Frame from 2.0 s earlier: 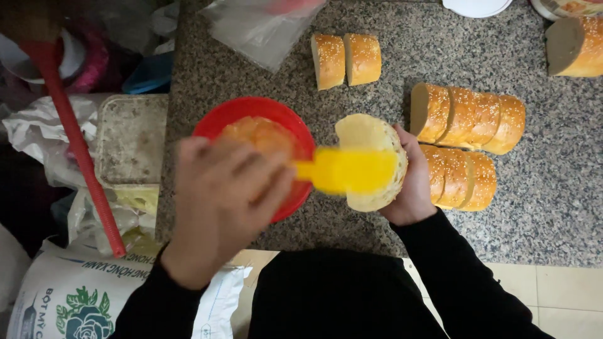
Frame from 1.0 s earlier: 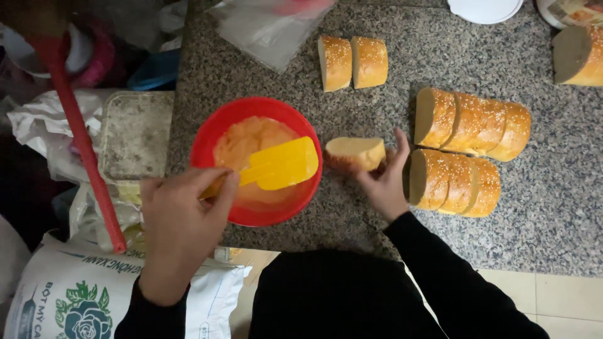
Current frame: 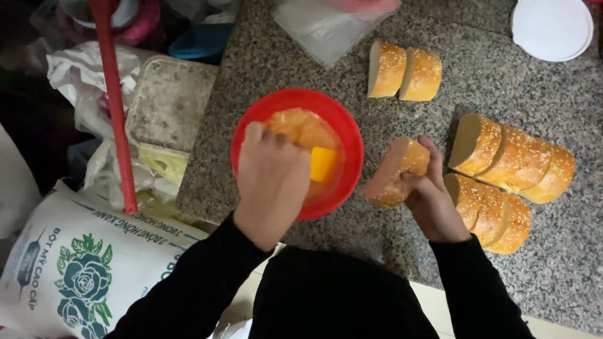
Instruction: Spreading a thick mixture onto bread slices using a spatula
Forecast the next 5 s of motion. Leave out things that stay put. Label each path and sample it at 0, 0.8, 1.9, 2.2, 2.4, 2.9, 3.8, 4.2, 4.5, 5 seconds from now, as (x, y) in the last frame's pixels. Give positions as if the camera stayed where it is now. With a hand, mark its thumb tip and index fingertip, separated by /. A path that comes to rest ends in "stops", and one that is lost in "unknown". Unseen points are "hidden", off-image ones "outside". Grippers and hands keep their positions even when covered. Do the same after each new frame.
yellow spatula: (314, 164) (307, 156) (353, 138) (357, 135) (340, 168) (299, 150) (320, 164) (311, 162) (311, 163) (358, 157)
sesame bread slice: (399, 171) (405, 179) (395, 211) (399, 213) (407, 212) (411, 200) (407, 190) (403, 186) (400, 184) (402, 162)
left hand: (308, 149)/(297, 157) (288, 150)/(281, 156) (345, 120)/(303, 131) (346, 119)/(319, 128) (331, 162)/(321, 157) (287, 146)/(269, 141) (298, 156)/(297, 169) (300, 156)/(288, 167) (310, 157)/(291, 163) (333, 144)/(333, 152)
right hand: (405, 177)/(420, 141) (442, 152)/(398, 145) (411, 164)/(369, 174) (414, 167)/(370, 174) (426, 166)/(390, 177) (435, 160)/(395, 152) (436, 166)/(401, 159) (435, 163)/(393, 156) (439, 162)/(396, 156) (442, 142)/(402, 128)

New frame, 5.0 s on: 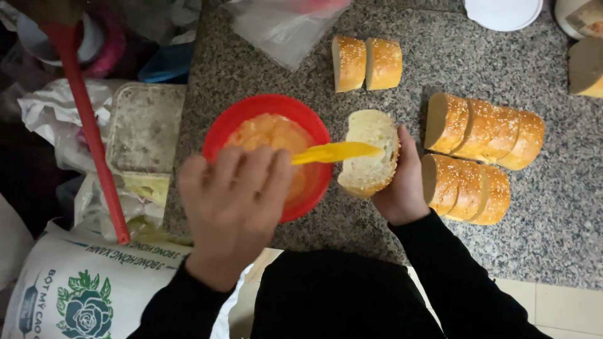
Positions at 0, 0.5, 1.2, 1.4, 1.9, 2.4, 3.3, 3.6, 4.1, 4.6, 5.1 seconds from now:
yellow spatula: (308, 156) (318, 187) (323, 177) (290, 176) (305, 177) (307, 155) (397, 200) (431, 214) (457, 228) (437, 217) (433, 188)
sesame bread slice: (370, 153) (369, 169) (378, 182) (382, 178) (393, 177) (381, 194) (564, 192) (544, 208) (514, 206) stops
left hand: (283, 148)/(283, 155) (306, 181)/(284, 183) (315, 172)/(297, 175) (287, 171)/(268, 163) (271, 188)/(277, 171) (288, 154)/(269, 159) (388, 203)/(372, 205) (420, 217)/(410, 217) (447, 231)/(438, 232) (426, 224)/(418, 218) (424, 191)/(412, 186)
right hand: (403, 127)/(365, 120) (388, 134)/(349, 143) (394, 145)/(355, 156) (404, 141)/(369, 145) (406, 145)/(371, 146) (401, 153)/(363, 159) outside/(569, 159) (574, 185)/(548, 185) (532, 185)/(514, 177) (576, 159)/(571, 156) (589, 83)/outside

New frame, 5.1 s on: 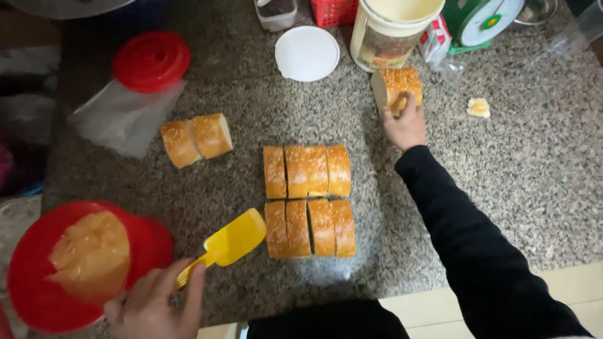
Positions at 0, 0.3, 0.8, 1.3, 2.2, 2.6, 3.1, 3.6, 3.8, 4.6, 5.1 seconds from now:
yellow spatula: (212, 255) (221, 232) (213, 232) (113, 273) (76, 271) (81, 275) (8, 281) (38, 297) (17, 295) (67, 287) (14, 271)
sesame bread slice: (388, 91) (372, 90) (360, 90) (269, 141) (217, 240) (220, 240) (192, 238) (198, 241) (197, 246) (202, 256) (201, 260)
left hand: (196, 263)/(188, 260) (205, 236)/(199, 238) (199, 241)/(192, 239) (93, 295)/(94, 288) (54, 276)/(60, 297) (65, 271)/(64, 288) outside (16, 326)/(26, 300) outside (46, 292)/(59, 285) outside
right hand: (385, 108)/(401, 94) (372, 101)/(382, 96) (342, 101)/(375, 68) (272, 134)/(259, 121) (205, 216)/(197, 219) (209, 215)/(203, 218) (185, 211)/(167, 213) (191, 212)/(169, 218) (187, 214)/(165, 222) (182, 220)/(165, 229) (185, 225)/(164, 239)

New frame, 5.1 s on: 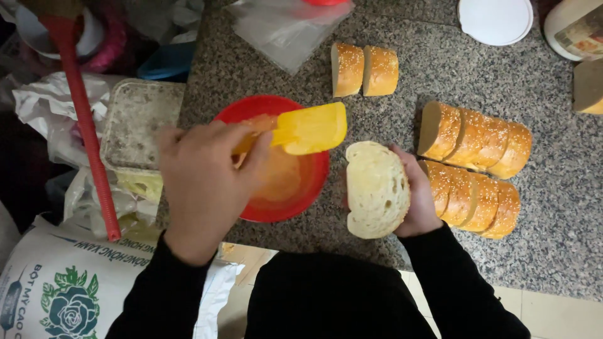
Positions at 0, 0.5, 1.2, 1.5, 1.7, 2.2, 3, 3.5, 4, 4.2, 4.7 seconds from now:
yellow spatula: (278, 137) (260, 162) (287, 168) (275, 164) (270, 157) (309, 183) (372, 163) (354, 152) (328, 179) (291, 153) (260, 159)
sesame bread slice: (378, 189) (377, 190) (373, 190) (369, 178) (371, 168) (377, 154) (385, 201) (389, 200) (400, 186) (403, 175) (364, 164)
left hand: (266, 135)/(259, 131) (248, 163)/(238, 173) (265, 167)/(269, 177) (262, 165)/(255, 171) (249, 158)/(246, 164) (291, 195)/(291, 182) (374, 156)/(336, 145) (346, 142)/(320, 146) (322, 170)/(302, 182) (281, 149)/(261, 147) (251, 157)/(237, 161)
right hand: (395, 148)/(354, 156) (397, 156)/(364, 162) (397, 160)/(365, 161) (398, 151)/(358, 152) (403, 143)/(362, 140) (407, 127)/(370, 123) (389, 143)/(359, 167) (407, 155)/(373, 158) (422, 142)/(379, 152) (434, 140)/(387, 144) (359, 186)/(394, 155)

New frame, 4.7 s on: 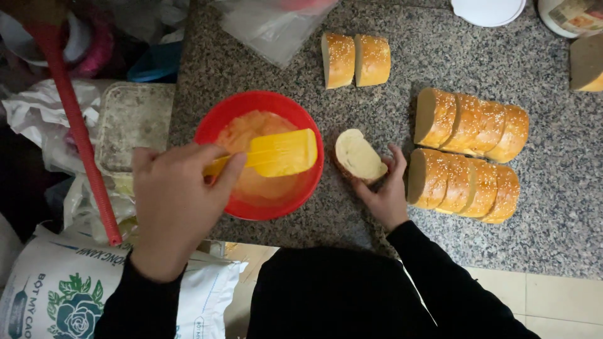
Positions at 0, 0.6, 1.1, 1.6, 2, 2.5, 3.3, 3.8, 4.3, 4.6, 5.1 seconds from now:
yellow spatula: (251, 159) (243, 154) (250, 145) (334, 145) (310, 136) (312, 154) (253, 150) (242, 149) (266, 166) (286, 162) (263, 161)
sesame bread slice: (359, 157) (355, 158) (364, 156) (390, 137) (396, 131) (400, 132) (353, 158) (370, 167) (370, 175) (372, 179) (366, 173)
left hand: (241, 157)/(227, 162) (231, 154)/(218, 155) (237, 154)/(227, 143) (305, 159)/(309, 142) (279, 132)/(279, 122) (291, 150)/(278, 152) (238, 153)/(228, 150) (222, 151)/(216, 147) (245, 158)/(251, 163) (261, 164)/(265, 175) (250, 159)/(242, 174)
right hand: (355, 180)/(389, 146) (342, 178)/(375, 135) (350, 174)/(389, 135) (368, 169)/(442, 105) (372, 163)/(452, 102) (379, 162)/(468, 108) (355, 166)/(380, 137) (391, 156)/(367, 136) (389, 144)/(357, 146) (389, 147)/(357, 150) (390, 142)/(356, 144)

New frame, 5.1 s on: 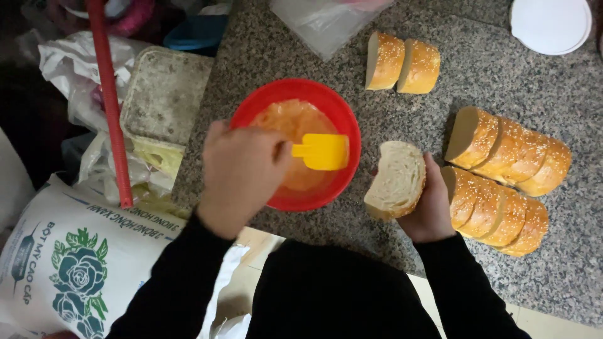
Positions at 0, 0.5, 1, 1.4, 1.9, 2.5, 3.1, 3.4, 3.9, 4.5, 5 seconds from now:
yellow spatula: (303, 151) (350, 135) (344, 152) (345, 126) (328, 159) (320, 130) (292, 158) (316, 161) (317, 162) (332, 143) (350, 170)
sesame bread slice: (397, 180) (390, 176) (397, 191) (396, 197) (409, 188) (409, 194) (407, 189) (408, 187) (401, 187) (398, 162) (405, 166)
left hand: (291, 146)/(279, 159) (326, 122)/(320, 129) (328, 148)/(310, 145) (331, 119)/(319, 113) (317, 154)/(304, 149) (307, 127)/(292, 129) (272, 153)/(272, 166) (302, 147)/(291, 176) (301, 150)/(298, 162) (315, 140)/(291, 140) (332, 168)/(308, 162)
right hand: (428, 153)/(391, 149) (421, 140)/(381, 131) (427, 148)/(386, 147) (421, 153)/(373, 153) (437, 146)/(397, 136) (436, 154)/(393, 143) (435, 160)/(394, 157) (436, 163)/(391, 158) (438, 167)/(388, 163) (438, 141)/(397, 127) (438, 138)/(396, 134)

